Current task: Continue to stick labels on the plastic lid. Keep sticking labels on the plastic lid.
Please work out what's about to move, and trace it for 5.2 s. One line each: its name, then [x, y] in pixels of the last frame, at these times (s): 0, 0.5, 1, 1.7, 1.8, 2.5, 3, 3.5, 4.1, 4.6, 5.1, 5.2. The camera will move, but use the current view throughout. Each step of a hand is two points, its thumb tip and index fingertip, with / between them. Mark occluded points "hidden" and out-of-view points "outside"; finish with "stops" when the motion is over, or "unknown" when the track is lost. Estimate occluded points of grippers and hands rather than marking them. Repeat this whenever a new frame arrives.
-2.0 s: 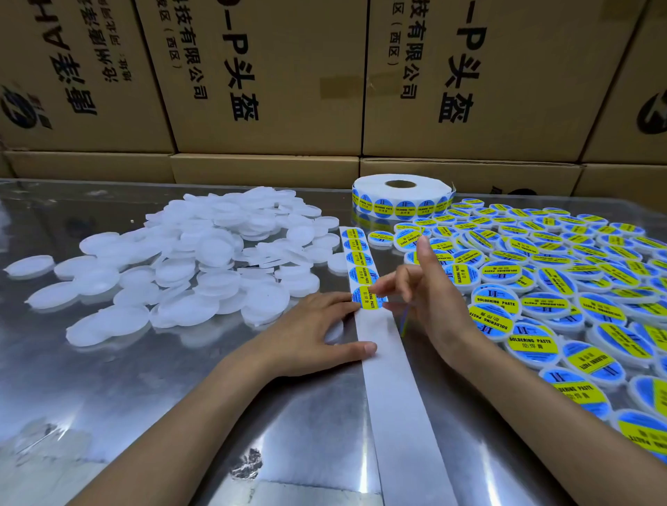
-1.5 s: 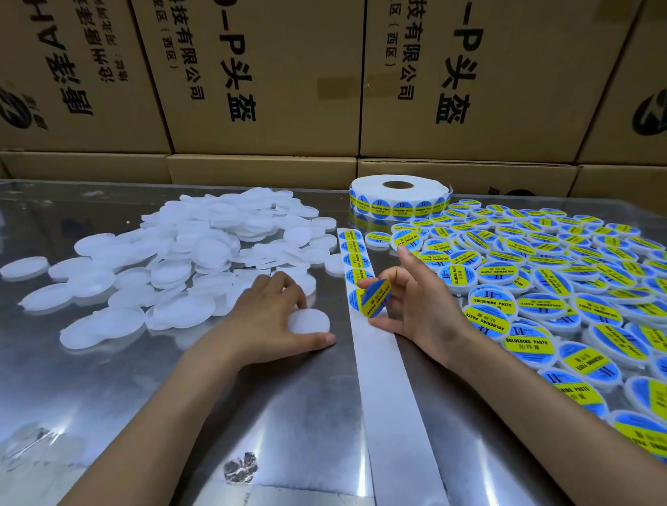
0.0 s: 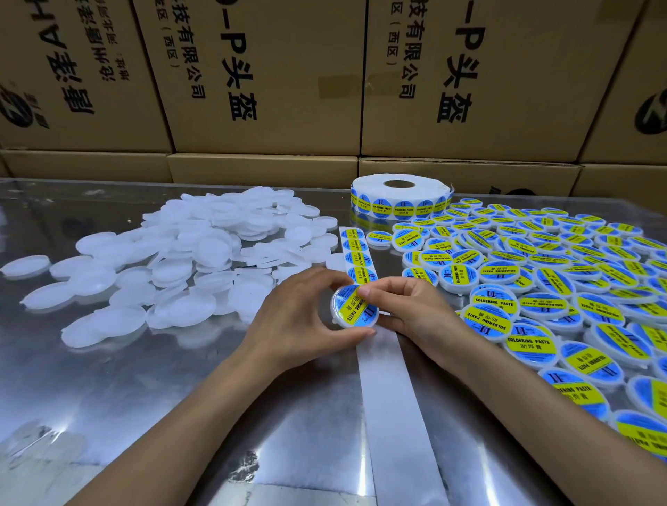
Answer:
label backing strip: [388, 376] [388, 376] [388, 376] [388, 376] [388, 376] [369, 377] [361, 376] [364, 376] [371, 375] [382, 378] stops
round plastic lid: [352, 307] [351, 309] [366, 309] [371, 288] [371, 283] [398, 294] [418, 295] [439, 296] stops
round plastic lid: [298, 283] [298, 283] [298, 283] [298, 283] [298, 283] [298, 283] [298, 283] [298, 283] [324, 293] [333, 314] hidden hidden
blue and yellow round label: [355, 306] [352, 309] [366, 309] [371, 288] [372, 283] [398, 294] [418, 295] [439, 296] stops
left hand: [375, 330]/[357, 285] [374, 331]/[355, 289] [390, 339]/[363, 285] [368, 304]/[372, 283] [364, 296]/[366, 286] [362, 322]/[367, 319] [354, 320]/[360, 314] [349, 315]/[359, 299] [343, 307]/[335, 293] [360, 324]/[356, 277] [371, 338]/[363, 307] [372, 339]/[363, 306]
right hand: [357, 292]/[355, 296] [349, 298]/[355, 252] [345, 289]/[360, 326] [378, 256]/[393, 309] [372, 260]/[388, 308] [398, 284]/[409, 275] [385, 294]/[395, 285] [369, 301]/[361, 287] [360, 313]/[366, 274] [364, 314]/[365, 286] [357, 309]/[373, 307] [359, 292]/[379, 301]

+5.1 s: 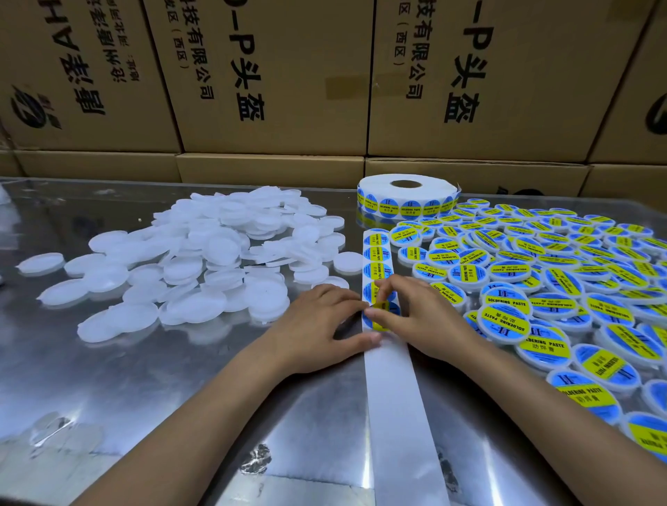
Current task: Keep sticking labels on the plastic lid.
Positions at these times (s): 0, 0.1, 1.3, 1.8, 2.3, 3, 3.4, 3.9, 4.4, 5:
round plastic lid: hidden hidden [325, 318] [331, 307] [364, 309] [368, 312] [367, 315] [373, 305] [382, 309] [379, 308]
blue and yellow round label: [380, 316] [380, 306] [391, 302] [382, 300] [368, 307] [369, 311] [367, 315] [373, 305] [382, 309] [379, 308]
left hand: [380, 336]/[371, 306] [381, 336]/[371, 304] [353, 330]/[338, 296] [353, 326]/[338, 285] [373, 332]/[372, 286] [383, 334]/[373, 288] [385, 335]/[369, 297] [388, 329]/[371, 289] [402, 335]/[379, 281] [378, 298]/[375, 288]
right hand: [365, 307]/[382, 306] [367, 290]/[388, 299] [382, 272]/[372, 278] [378, 282]/[374, 283] [370, 291]/[362, 295] [369, 295]/[367, 300] [360, 302]/[367, 301] [348, 303]/[354, 292] [363, 280]/[379, 323] [373, 264]/[363, 319]

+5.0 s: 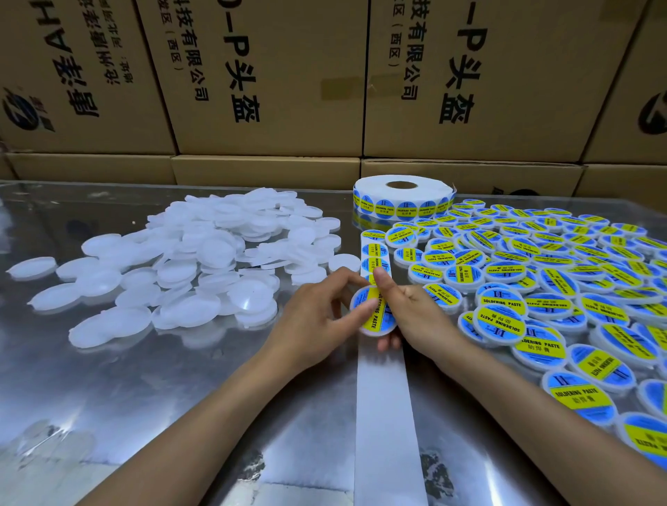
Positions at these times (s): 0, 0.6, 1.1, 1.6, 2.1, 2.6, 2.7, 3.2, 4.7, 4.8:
label backing strip: [382, 378] [382, 378] [382, 402] [376, 391] [368, 385] [370, 381] [370, 381] [369, 383] [378, 384] [376, 385]
round plastic lid: [374, 311] [393, 287] hidden hidden hidden hidden hidden hidden hidden hidden
round plastic lid: [328, 286] [328, 286] [328, 286] [328, 286] [328, 291] [325, 310] [326, 318] [334, 326] hidden hidden
blue and yellow round label: [374, 311] [393, 287] hidden hidden hidden hidden hidden hidden hidden hidden
blue and yellow round label: hidden [379, 325] [383, 368] [375, 349] [365, 342] [366, 334] [367, 334] [364, 323] [362, 286] [356, 293]
left hand: [373, 300]/[370, 290] [357, 310]/[360, 307] [376, 335]/[381, 313] [365, 322]/[371, 299] [338, 307]/[332, 300] [332, 275]/[330, 286] [334, 281]/[332, 294] [375, 344]/[364, 303] [372, 345]/[378, 307] [363, 341]/[370, 303]
right hand: [367, 266]/[358, 322] [401, 258]/[405, 282] [409, 272]/[416, 276] [374, 294]/[370, 291] [352, 331]/[354, 302] [358, 316]/[357, 294] [359, 314]/[359, 293] [356, 310]/[359, 292] [397, 252]/[372, 278] [384, 263]/[363, 278]

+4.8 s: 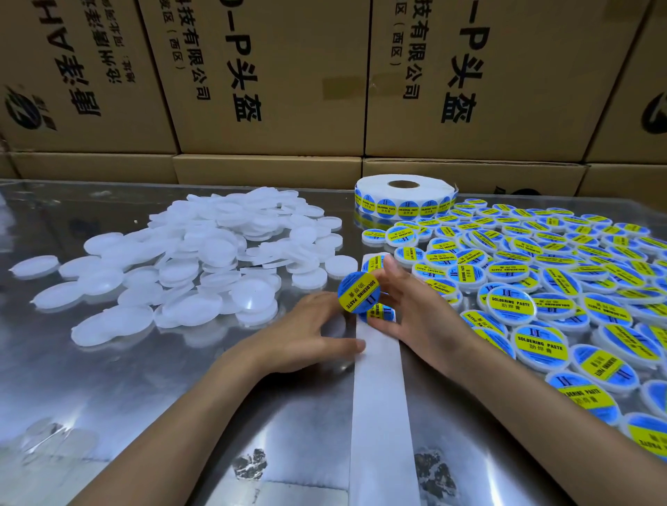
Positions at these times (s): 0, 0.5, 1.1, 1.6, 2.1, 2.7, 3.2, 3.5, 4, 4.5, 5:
round plastic lid: hidden [329, 305] [352, 299] [359, 303] [360, 305] [360, 313] [366, 301] [364, 296] [363, 300] [361, 297] [374, 305]
blue and yellow round label: [359, 292] [362, 288] [362, 295] [361, 302] [361, 305] [360, 313] [367, 301] [364, 296] [363, 300] [361, 297] [374, 305]
blue and yellow round label: hidden hidden hidden hidden [374, 374] [374, 374] [376, 350] [369, 333] [377, 327] [377, 327] hidden
left hand: [365, 340]/[372, 303] [354, 322]/[339, 267] [371, 323]/[351, 238] [386, 328]/[359, 235] [389, 330]/[361, 237] [381, 339]/[359, 266] [375, 343]/[356, 268] [371, 328]/[365, 307] [361, 301]/[371, 305] [359, 298]/[368, 303] [355, 278]/[378, 318]
right hand: [386, 262]/[365, 277] [376, 276]/[365, 274] [367, 281]/[359, 283] [364, 285]/[362, 291] [361, 289]/[363, 294] [358, 298]/[364, 301] [366, 286]/[373, 291] [364, 282]/[373, 286] [364, 287]/[369, 289] [363, 287]/[385, 240] [348, 290]/[362, 302]

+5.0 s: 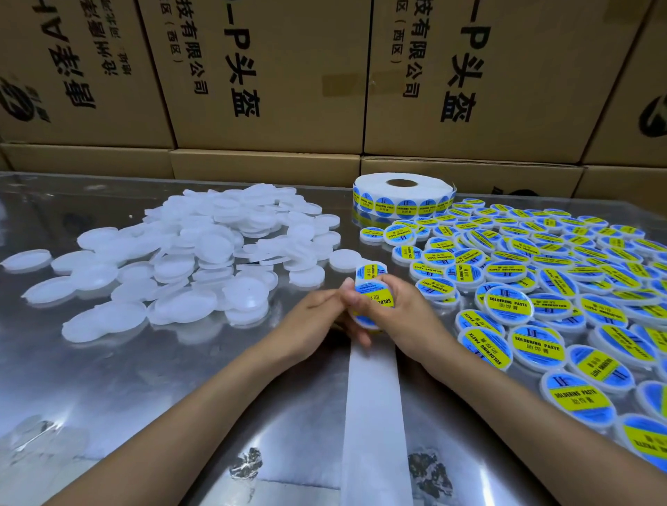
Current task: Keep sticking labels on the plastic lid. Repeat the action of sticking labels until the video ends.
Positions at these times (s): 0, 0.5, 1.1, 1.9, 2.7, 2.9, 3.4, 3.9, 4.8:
round plastic lid: [372, 304] [376, 302] [403, 273] [428, 270] hidden hidden hidden hidden hidden
blue and yellow round label: [372, 304] [376, 302] [403, 273] [428, 270] hidden hidden hidden hidden hidden
blue and yellow round label: hidden hidden hidden hidden [367, 309] [367, 310] [369, 316] [365, 318] [380, 312]
left hand: [353, 276]/[376, 317] [369, 298]/[383, 309] [393, 362]/[397, 329] [390, 354]/[398, 325] [330, 295]/[315, 267] [330, 290]/[323, 277] [364, 319]/[361, 279] [364, 329]/[362, 292] [371, 322]/[365, 299]
right hand: [345, 289]/[360, 301] [380, 262]/[363, 296] [407, 252]/[403, 267] [433, 276]/[429, 252] [364, 315]/[362, 290] [363, 316]/[368, 280] [369, 322]/[367, 286] [362, 317]/[360, 289] [367, 270]/[369, 297]

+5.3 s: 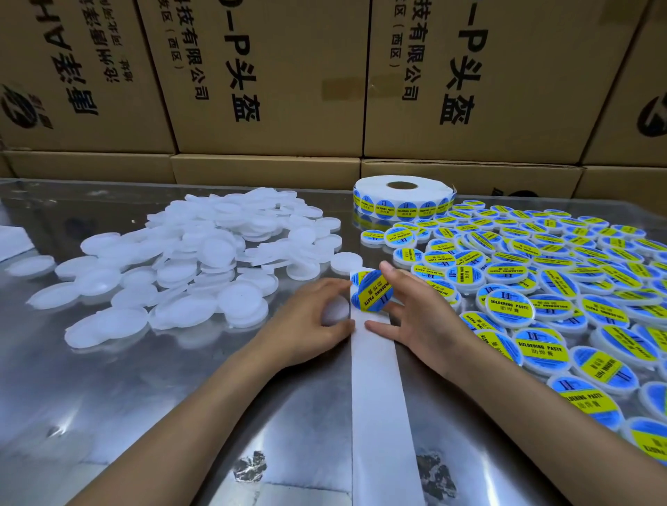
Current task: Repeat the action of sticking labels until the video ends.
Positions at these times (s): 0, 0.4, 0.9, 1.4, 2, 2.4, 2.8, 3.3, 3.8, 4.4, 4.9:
label backing strip: [377, 386] [377, 386] [377, 386] [377, 386] [377, 386] [377, 386] [368, 395] [351, 392] [351, 390] [373, 391] [378, 392]
round plastic lid: [335, 310] [343, 300] [356, 301] [357, 302] [372, 305] [374, 309] [387, 298] [399, 274] [383, 272] stops
round plastic lid: [240, 298] [240, 298] [240, 298] [240, 298] [240, 298] [240, 298] [240, 298] [240, 298] [258, 302] [276, 306] [293, 301]
blue and yellow round label: [374, 292] [365, 292] [359, 300] [358, 301] [372, 305] [374, 309] [387, 298] [399, 274] [383, 270] stops
left hand: [356, 321]/[356, 281] [363, 320]/[354, 257] [379, 325]/[360, 244] [380, 322]/[354, 244] [400, 352]/[372, 241] [388, 312]/[378, 294] [361, 285]/[377, 308] [372, 329]/[371, 306] [324, 299]/[307, 265] [346, 307]/[340, 277] [368, 325]/[359, 297]
right hand: [381, 266]/[372, 273] [369, 280]/[366, 288] [363, 284]/[360, 294] [356, 289]/[363, 293] [339, 307]/[350, 313] [370, 263]/[355, 305] [393, 256]/[371, 288] [408, 285]/[420, 256] [356, 313]/[356, 310] [365, 314]/[363, 289] [370, 311]/[368, 295]

